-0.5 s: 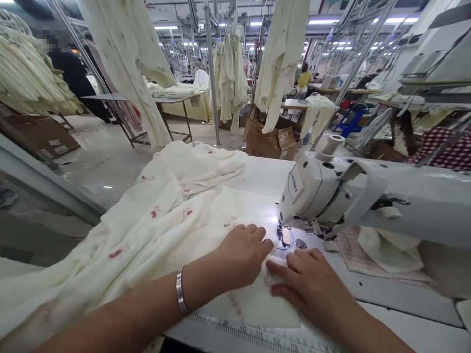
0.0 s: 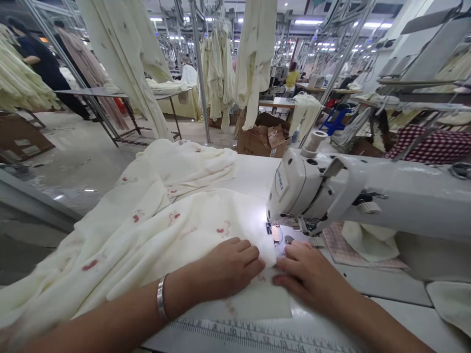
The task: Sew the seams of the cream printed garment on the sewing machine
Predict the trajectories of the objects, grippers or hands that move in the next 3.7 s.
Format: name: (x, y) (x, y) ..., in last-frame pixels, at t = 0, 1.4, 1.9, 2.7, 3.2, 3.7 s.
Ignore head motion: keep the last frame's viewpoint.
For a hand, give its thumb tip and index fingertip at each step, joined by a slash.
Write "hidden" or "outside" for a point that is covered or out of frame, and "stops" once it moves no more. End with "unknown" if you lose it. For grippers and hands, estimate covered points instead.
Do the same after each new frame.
cream printed garment: (180, 240) (178, 222) (179, 217) (178, 260) (184, 260) (184, 257)
left hand: (254, 267)/(256, 267) (262, 257)/(268, 246) (254, 241)/(254, 232) (265, 268)/(272, 249) (271, 270)/(272, 248) (271, 265)/(271, 244)

